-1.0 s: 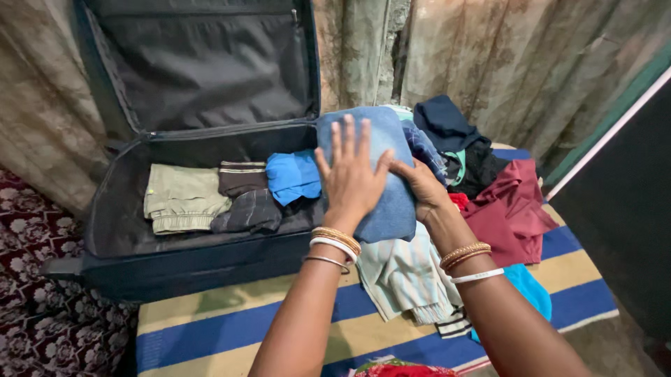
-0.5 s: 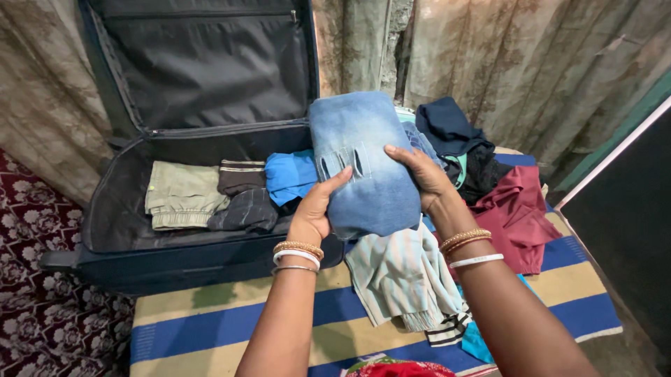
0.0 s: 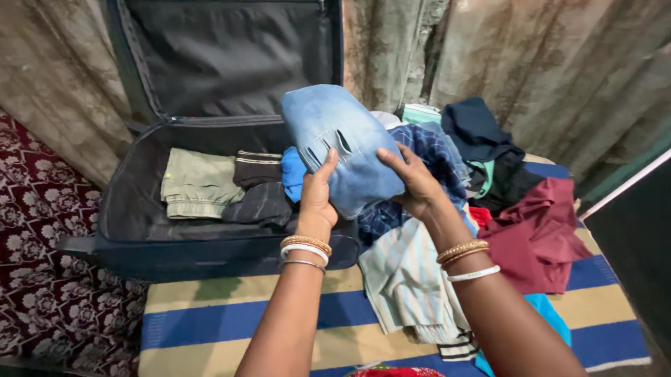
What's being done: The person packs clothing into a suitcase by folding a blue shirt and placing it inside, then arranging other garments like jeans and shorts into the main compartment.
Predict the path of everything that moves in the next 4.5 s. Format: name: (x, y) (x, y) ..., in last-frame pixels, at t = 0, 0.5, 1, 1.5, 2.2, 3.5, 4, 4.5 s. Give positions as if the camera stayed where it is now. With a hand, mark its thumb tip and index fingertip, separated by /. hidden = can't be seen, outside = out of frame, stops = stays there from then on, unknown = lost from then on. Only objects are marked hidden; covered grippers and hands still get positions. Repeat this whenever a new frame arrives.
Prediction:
folded light blue ripped jeans: (341, 150) (273, 141) (280, 193) (286, 209) (293, 228) (284, 222) (298, 217) (298, 217)
left hand: (333, 152)/(338, 147) (267, 152)/(284, 147) (254, 180)/(253, 186) (271, 201)/(267, 200) (290, 230)/(278, 228) (295, 250)/(286, 205) (298, 214)/(291, 205) (298, 160)/(281, 148)
right hand: (382, 148)/(376, 141) (329, 153)/(327, 146) (325, 184)/(322, 180) (331, 206)/(330, 207) (328, 215)/(345, 193) (317, 253)/(299, 209) (303, 228)/(304, 196) (306, 179)/(320, 150)

